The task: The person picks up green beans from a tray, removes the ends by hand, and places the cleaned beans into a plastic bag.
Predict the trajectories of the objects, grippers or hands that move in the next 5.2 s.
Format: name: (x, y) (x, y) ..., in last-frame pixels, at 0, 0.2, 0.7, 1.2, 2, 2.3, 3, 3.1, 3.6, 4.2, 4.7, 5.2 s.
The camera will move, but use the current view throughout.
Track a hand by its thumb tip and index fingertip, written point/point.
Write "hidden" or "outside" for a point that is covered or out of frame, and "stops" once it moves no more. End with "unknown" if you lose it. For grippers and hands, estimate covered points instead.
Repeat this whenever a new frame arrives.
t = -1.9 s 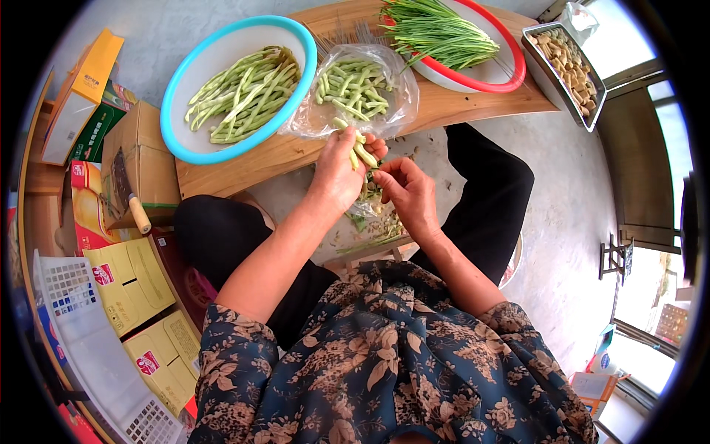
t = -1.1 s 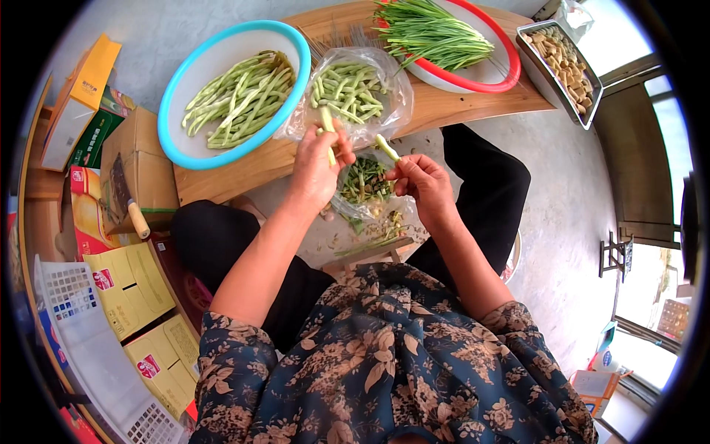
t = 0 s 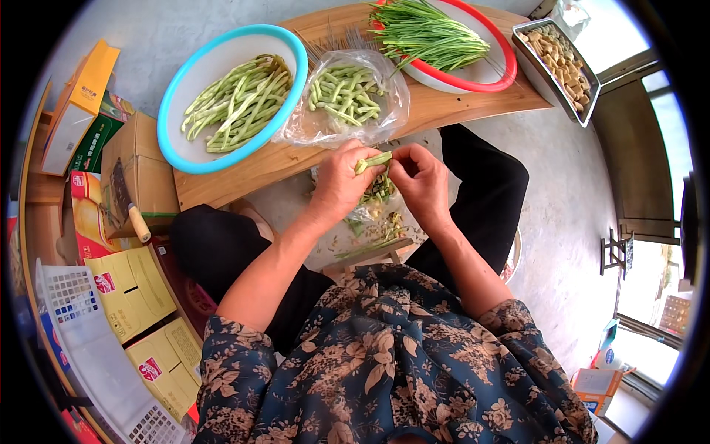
snapped green bean pieces: (373, 162) (374, 161) (375, 162) (376, 167) (357, 147) (335, 110) hidden hidden hidden hidden hidden hidden
long pale green bean: hidden hidden hidden hidden hidden hidden hidden hidden (239, 98) (271, 87) (354, 150) (359, 164)
left hand: (383, 168)/(380, 159) (384, 167)/(381, 156) (385, 165)/(380, 155) (387, 176)/(384, 165) (360, 142)/(365, 141) (338, 96)/(343, 102) (224, 98)/(223, 97) (233, 110)/(227, 107) (247, 127)/(236, 123) (260, 99)/(265, 99) (329, 142)/(340, 133) (350, 165)/(356, 156)
right hand: (392, 163)/(395, 161) (393, 159)/(391, 161) (399, 157)/(399, 160) (399, 169)/(398, 173) (408, 171)/(410, 175) (402, 188)/(405, 193) (390, 182)/(394, 182) (392, 187)/(395, 185) (390, 198)/(389, 193) (397, 175)/(392, 159) (378, 163)/(379, 155) (360, 175)/(362, 159)

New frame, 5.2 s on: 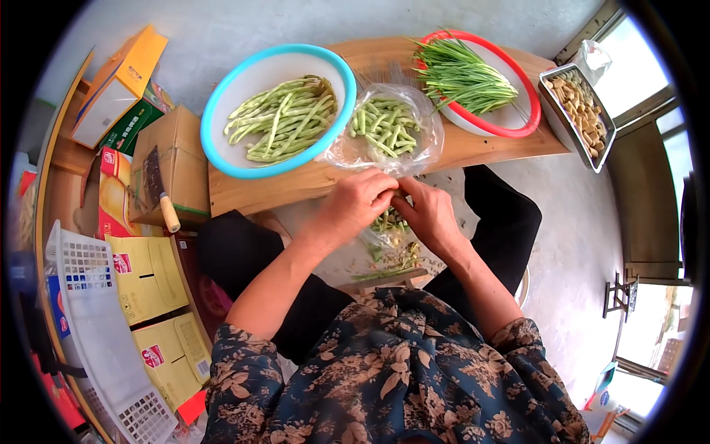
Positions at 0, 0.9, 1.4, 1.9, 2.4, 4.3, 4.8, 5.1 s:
long pale green bean: (395, 192) (408, 198) (473, 174) (438, 181) (405, 199) (431, 211) (425, 202) (418, 195)
left hand: (387, 192)/(394, 185) (373, 179)/(373, 180) (337, 169)/(340, 169) (406, 205)/(406, 200) (385, 197)/(384, 197) (422, 211)/(421, 207) (420, 208)/(417, 208) (416, 193)/(418, 200)
right hand: (394, 202)/(397, 188) (433, 171)/(422, 171) (531, 161)/(519, 152) (491, 161)/(477, 154) (423, 208)/(424, 184) (464, 188)/(455, 188) (455, 187)/(446, 185) (458, 190)/(450, 185)

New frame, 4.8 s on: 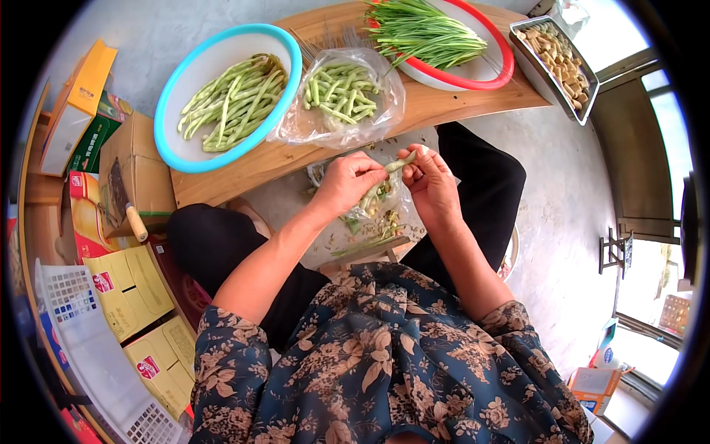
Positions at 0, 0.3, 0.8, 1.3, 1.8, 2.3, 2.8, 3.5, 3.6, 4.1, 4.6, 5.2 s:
long pale green bean: (390, 169) (382, 162) (372, 156) (379, 172) (354, 151) (355, 158) (333, 124) hidden hidden hidden hidden hidden
long pale green bean: hidden hidden hidden hidden hidden hidden hidden (231, 97) (230, 100) (228, 97) (292, 97) (278, 127)
left hand: (386, 176)/(383, 176) (379, 160)/(383, 168) (349, 139)/(357, 145) (373, 159)/(379, 167) (359, 148)/(357, 155) (358, 155)/(364, 166) (330, 101)/(345, 109) (224, 111)/(222, 114) (232, 120)/(224, 124) (232, 112)/(231, 115) (296, 132)/(298, 131) (289, 146)/(288, 148)
right hand: (422, 150)/(413, 148) (425, 152)/(417, 147) (432, 148)/(423, 144) (398, 145)/(388, 149) (373, 181)/(375, 170) (413, 155)/(415, 154) (402, 177)/(401, 164) (395, 193)/(391, 189) (394, 197)/(390, 192) (385, 187)/(381, 183) (327, 103)/(331, 79) (333, 89)/(342, 88)

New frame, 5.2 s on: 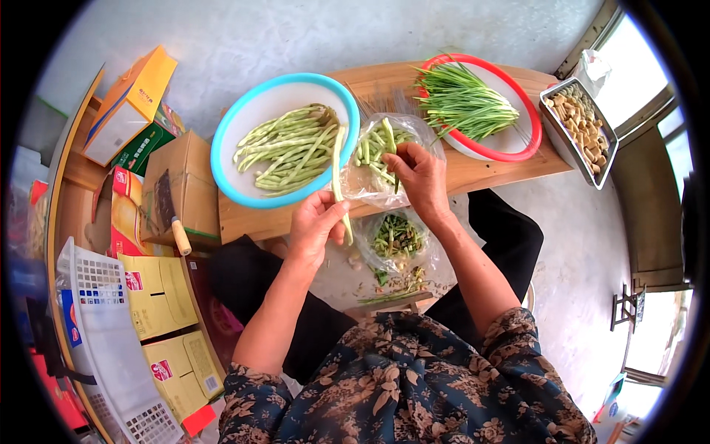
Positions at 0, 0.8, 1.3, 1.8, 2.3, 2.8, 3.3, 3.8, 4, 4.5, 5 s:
long pale green bean: (336, 183) (366, 175) (429, 203) (408, 207) (474, 218) (463, 227) (432, 231) (431, 247) (447, 226) (488, 219) (443, 229)
left hand: (345, 202)/(342, 203) (372, 218)/(376, 212) (385, 202)/(394, 188) (400, 211)/(401, 203) (399, 232)/(399, 227) (434, 244)/(434, 233) (416, 238)/(413, 236) (422, 227)/(419, 227) (410, 229)/(406, 230) (387, 234)/(389, 225) (429, 239)/(427, 233)
right hand: (386, 157)/(394, 156) (360, 147)/(351, 149) (400, 207)/(408, 204) (408, 212)/(411, 205) (508, 193)/(498, 190) (505, 209)/(497, 205) (456, 238)/(455, 216) (434, 230)/(430, 229) (471, 212)/(465, 208) (515, 214)/(509, 208) (467, 218)/(460, 214)

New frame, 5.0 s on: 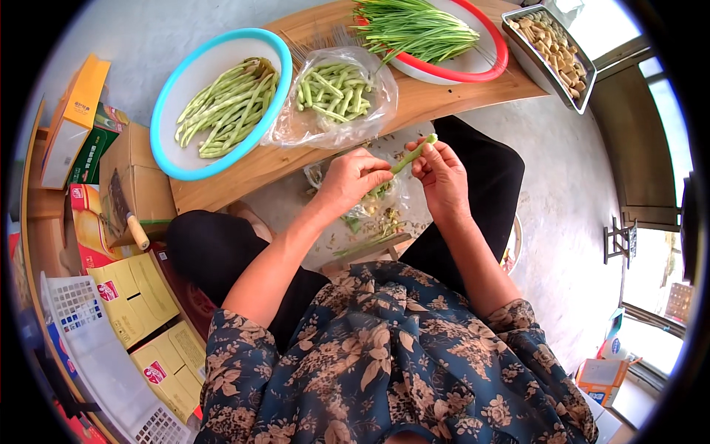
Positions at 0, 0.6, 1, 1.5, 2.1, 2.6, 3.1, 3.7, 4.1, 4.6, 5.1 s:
long pale green bean: (404, 162) (394, 154) (392, 170) (363, 155) (365, 164) (330, 159) (336, 167) (339, 168) (338, 166) (351, 164) (349, 159)
left hand: (389, 176)/(387, 168) (362, 147)/(369, 152) (363, 152)/(372, 157) (362, 153)/(364, 156) (364, 165)/(366, 168) (328, 161)/(334, 161) (335, 168)/(336, 169) (339, 170)/(339, 170) (337, 167)/(340, 168) (349, 171)/(351, 173) (338, 155)/(345, 156)
right hand: (429, 146)/(421, 142) (431, 154)/(425, 147) (409, 152)/(400, 155) (375, 188)/(374, 183) (403, 169)/(404, 165) (405, 172)/(402, 167) (385, 165)/(387, 161) (381, 168)/(385, 165) (376, 165)/(377, 156) (360, 159)/(361, 157) (373, 151)/(370, 150)

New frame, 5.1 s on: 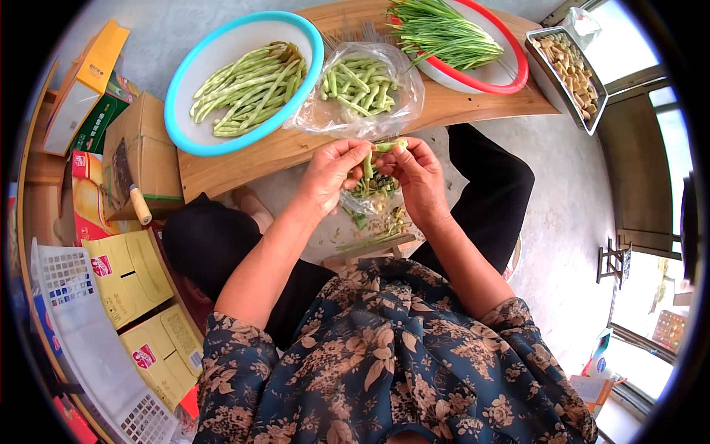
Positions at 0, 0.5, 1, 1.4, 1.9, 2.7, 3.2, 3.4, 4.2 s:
long pale green bean: hidden hidden hidden hidden (261, 72) (383, 131) (380, 150) (382, 153) (378, 168)
left hand: (364, 146)/(371, 149) (373, 152)/(374, 158) (342, 72)/(335, 76) (262, 98)/(258, 98) (262, 85)/(259, 88) (359, 125)/(365, 121) (366, 148)/(375, 139) (370, 151)/(375, 143) (364, 141)/(364, 142)
right hand: (401, 147)/(397, 145) (384, 151)/(379, 140) (424, 160)/(419, 151) (422, 175)/(415, 170) (421, 174)/(413, 171) (401, 148)/(402, 133) (394, 157)/(394, 144) (384, 167)/(385, 147) (380, 153)/(384, 145)

